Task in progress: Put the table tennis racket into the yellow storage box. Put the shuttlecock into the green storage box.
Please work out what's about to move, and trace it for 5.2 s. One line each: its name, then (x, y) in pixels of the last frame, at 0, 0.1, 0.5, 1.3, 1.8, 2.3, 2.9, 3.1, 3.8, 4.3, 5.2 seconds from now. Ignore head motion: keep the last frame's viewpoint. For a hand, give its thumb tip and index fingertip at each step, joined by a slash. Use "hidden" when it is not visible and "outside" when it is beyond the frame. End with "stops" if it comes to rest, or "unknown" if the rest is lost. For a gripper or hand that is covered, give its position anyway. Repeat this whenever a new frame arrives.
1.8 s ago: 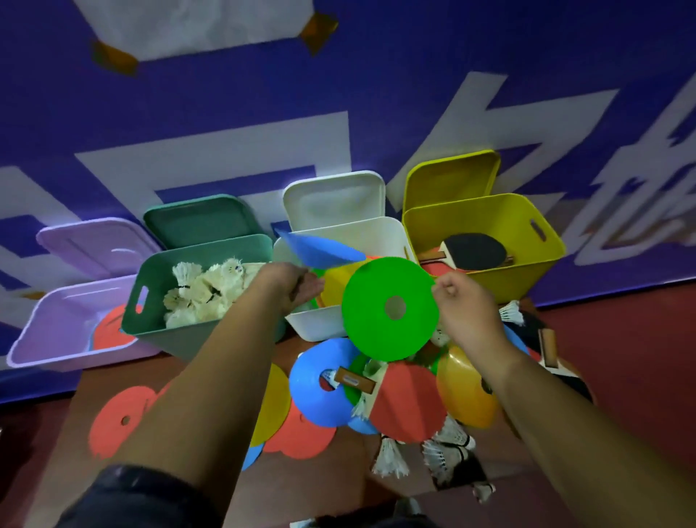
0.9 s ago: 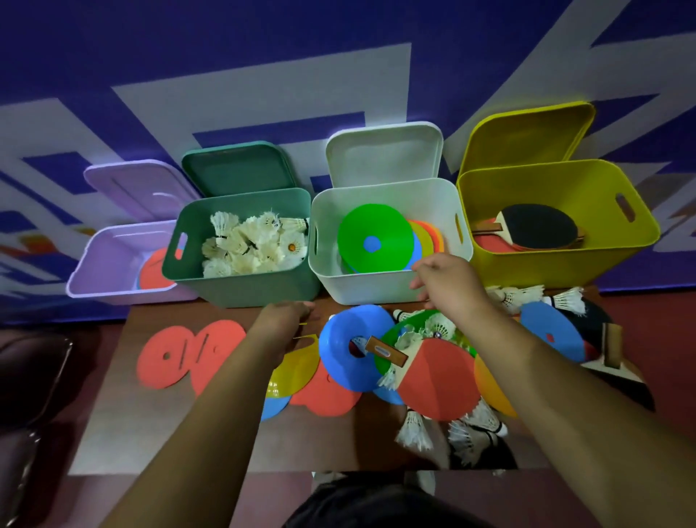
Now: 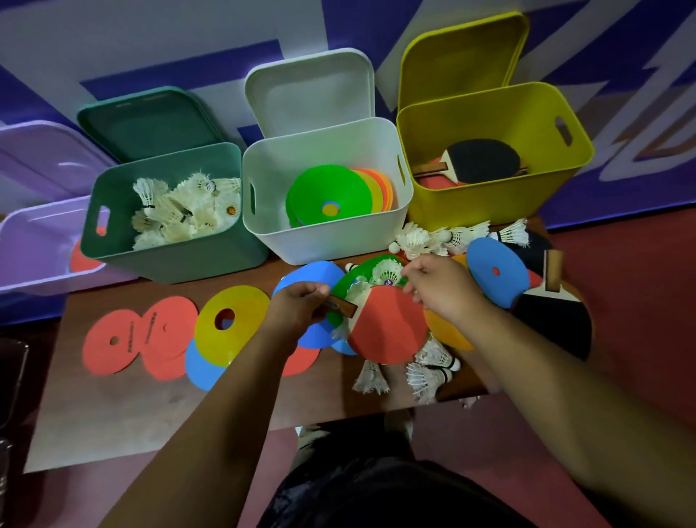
red table tennis racket: (383, 323) (377, 321) (331, 287) (267, 299) (245, 307) (272, 252) (408, 184) (457, 171) (475, 168) stops
white shuttlecock: hidden hidden hidden (348, 295) (209, 189) hidden hidden hidden hidden hidden hidden
white shuttlecock: (387, 273) (387, 273) (387, 273) (387, 273) (387, 273) (387, 273) (387, 273) (387, 273) (387, 273) (387, 273) (379, 285)
left hand: (325, 291)/(330, 295) (318, 287)/(324, 291) (244, 275)/(259, 288) (179, 335)/(199, 341) (142, 339)/(161, 344) (150, 238)/(167, 249) (295, 153)/(303, 159) (343, 162)/(355, 165) (371, 215)/(380, 215) (361, 277)/(365, 276) (331, 320)/(332, 327)
right hand: (413, 268)/(402, 273) (414, 268)/(404, 274) (398, 263)/(387, 273) (368, 310)/(360, 304) (229, 206)/(211, 201) (265, 195)/(271, 208) (435, 166)/(430, 169) (503, 154)/(507, 153) (542, 141)/(533, 133) (477, 195)/(459, 195) (388, 293)/(390, 290)

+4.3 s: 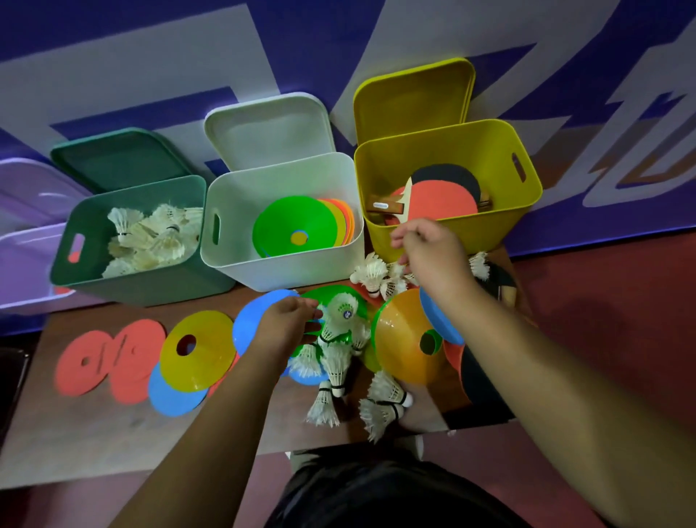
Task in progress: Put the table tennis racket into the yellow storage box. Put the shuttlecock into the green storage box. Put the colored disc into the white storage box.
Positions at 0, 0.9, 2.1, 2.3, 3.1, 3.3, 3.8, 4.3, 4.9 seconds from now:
white shuttlecock: (341, 309) (333, 317) (166, 242) (125, 218) hidden hidden hidden hidden hidden
white shuttlecock: (306, 361) (306, 356) (149, 290) (116, 283) (106, 248) stops
blue marker cone: (259, 318) (259, 318) (259, 318) (259, 318) (259, 318) (259, 318) (259, 318) (263, 335) (231, 344)
green marker cone: (329, 312) (329, 312) (329, 312) (329, 312) (329, 312) (329, 312) (329, 312) (329, 312) (314, 323)
left hand: (309, 311)/(315, 309) (279, 353)/(281, 360) (93, 303)/(102, 306) (54, 297)/(60, 299) (46, 267)/(59, 262) (71, 278)/(83, 274) (200, 337)/(206, 335) (261, 362)/(263, 350) (218, 372)/(212, 369)
right hand: (411, 237)/(393, 237) (338, 326)/(343, 323) (169, 241)/(168, 256) (126, 216)/(125, 230) (135, 253)/(125, 262) (152, 256)/(144, 263) (240, 289)/(230, 297) (313, 313)/(305, 311) (305, 296)/(297, 292)

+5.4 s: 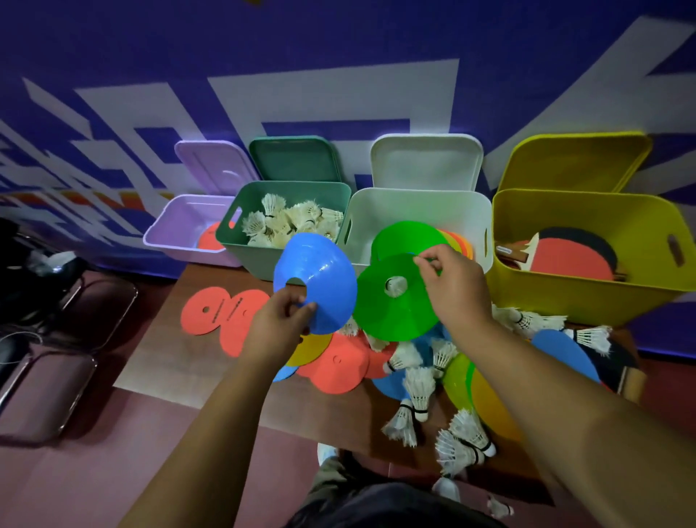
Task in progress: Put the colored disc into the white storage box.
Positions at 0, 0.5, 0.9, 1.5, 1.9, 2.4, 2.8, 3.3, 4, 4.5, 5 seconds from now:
blue marker cone: (315, 283) (301, 264) (351, 235) (387, 213) (419, 253) stops
green marker cone: (397, 296) (417, 195) (377, 245) (377, 245) (377, 245) (377, 245) (377, 245) (377, 245) (377, 245) hidden hidden
yellow marker cone: (309, 346) (309, 346) (309, 346) (309, 346) (309, 346) (298, 327) (303, 332) (291, 323) (319, 286) (401, 221) (402, 230)
white shuttlecock: hidden (339, 316) (339, 316) (339, 316) (339, 316) (331, 313) (338, 317) (337, 318) (358, 297) (409, 287) (349, 241)
left hand: (311, 308)/(304, 310) (283, 273)/(279, 295) (313, 224)/(315, 250) (326, 233)/(335, 240) (286, 271)/(292, 276) (286, 338)/(295, 320) (283, 338)/(291, 329) (279, 335)/(275, 327) (302, 273)/(295, 287) (352, 238)/(355, 243) (286, 282)/(292, 289)
right hand: (420, 258)/(423, 259) (451, 214)/(442, 230) (384, 242)/(385, 262) (422, 221)/(422, 217) (391, 257)/(389, 261) (337, 311)/(330, 305) (339, 326)/(337, 303) (348, 314)/(350, 314) (370, 289)/(380, 303) (424, 283)/(434, 303) (362, 243)/(358, 250)

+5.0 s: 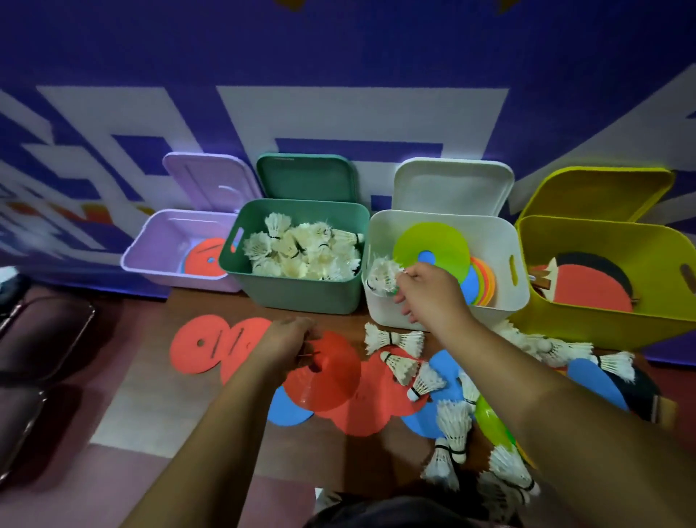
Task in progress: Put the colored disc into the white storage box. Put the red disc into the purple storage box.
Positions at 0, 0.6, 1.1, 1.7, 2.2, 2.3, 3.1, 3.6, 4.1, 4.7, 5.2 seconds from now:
red marker cone: (323, 370) (323, 370) (321, 370) (332, 345) (420, 235) (440, 241) (442, 263) stops
white shuttlecock: (400, 367) (400, 367) (390, 359) (395, 359) (440, 341) (443, 337) (334, 245) hidden hidden hidden hidden
flat blue disc: (288, 406) (288, 406) (288, 406) (288, 406) (288, 406) (288, 406) (288, 406) (288, 406) (288, 406) (295, 392) (302, 397)
left hand: (311, 321)/(317, 328) (274, 366)/(280, 361) (319, 391)/(316, 368) (320, 368)/(314, 359) (402, 234)/(406, 249) (396, 236)/(402, 260) (274, 335)/(283, 344) (245, 352)/(251, 355) (231, 386)/(237, 387) (194, 353)/(174, 362) (183, 340)/(181, 349)
right hand: (403, 280)/(399, 287) (338, 313)/(322, 317) (388, 364)/(394, 352) (396, 373)/(406, 358) (436, 356)/(447, 339) (444, 355)/(453, 338) (325, 240)/(341, 245) (305, 281)/(302, 292) (304, 349)/(298, 352) (288, 372)/(296, 354) (290, 369)/(298, 362)

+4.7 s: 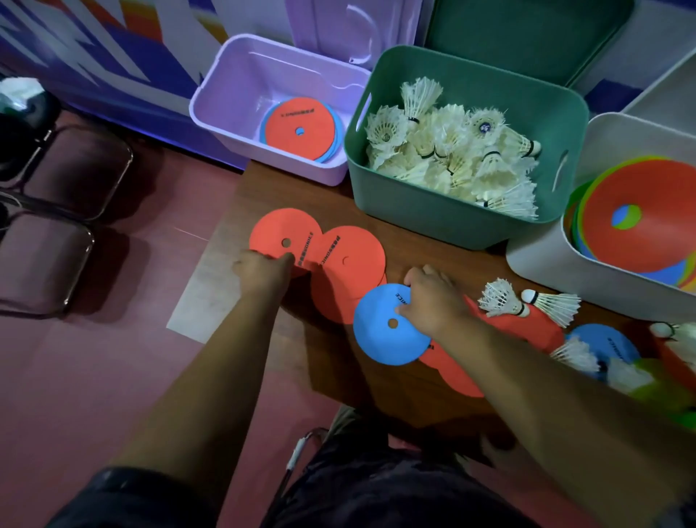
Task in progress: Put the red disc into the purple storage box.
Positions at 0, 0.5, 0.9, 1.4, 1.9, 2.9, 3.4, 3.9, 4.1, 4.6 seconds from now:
flat red disc: (286, 242) (294, 239) (271, 234) (253, 203) (310, 123) (324, 147) stops
flat blue disc: (391, 323) (395, 328) (383, 289) (305, 113) (301, 124) stops
flat red disc: (338, 299) (338, 299) (338, 299) (338, 299) (338, 299) (361, 298) (358, 313) (354, 312) (325, 249) (270, 86)
flat red disc: (437, 346) (437, 346) (437, 346) (437, 346) (437, 346) (436, 337) (435, 306) (441, 287) (416, 261) (356, 185)
left hand: (289, 259)/(261, 262) (275, 239)/(269, 247) (249, 217)/(259, 228) (220, 185)/(230, 200) (267, 168)/(268, 161) (339, 291)/(313, 294) (336, 283)/(335, 277) (313, 302)/(313, 288) (287, 242)/(288, 227) (210, 84)/(215, 90)
right hand: (399, 307)/(409, 287) (402, 305)/(414, 300) (379, 256)/(388, 263) (347, 125)/(341, 131) (398, 231)/(390, 241) (456, 328)/(457, 299) (468, 305)/(475, 310) (487, 289)/(488, 297) (460, 261)/(459, 272) (370, 160)/(365, 174)

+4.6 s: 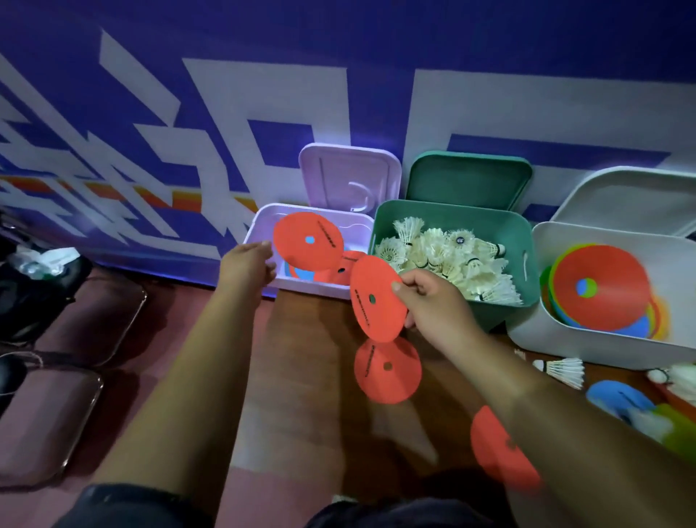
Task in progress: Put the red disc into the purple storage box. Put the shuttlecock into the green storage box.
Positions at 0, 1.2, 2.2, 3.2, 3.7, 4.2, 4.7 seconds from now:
flat red disc: (308, 241) (310, 264) hidden hidden hidden hidden hidden
flat red disc: (387, 368) (386, 367) (412, 414) (319, 241) (304, 261) (304, 261) hidden
flat red disc: (377, 298) (319, 260) (319, 260) hidden hidden hidden hidden
flat red disc: (505, 446) (505, 446) (497, 440) (384, 311) (339, 244) (313, 255) (313, 255)
left hand: (271, 248)/(272, 251) (387, 366)/(348, 359) (419, 446)/(407, 433) (292, 249)/(288, 248) (296, 311)/(301, 312) (329, 314)/(333, 316) (448, 343)/(448, 347)
right hand: (397, 285)/(396, 295) (506, 395)/(497, 398) (527, 450)/(551, 418) (404, 306)/(401, 308) (355, 250)/(365, 237) (407, 304)/(404, 300) (534, 346)/(528, 348)

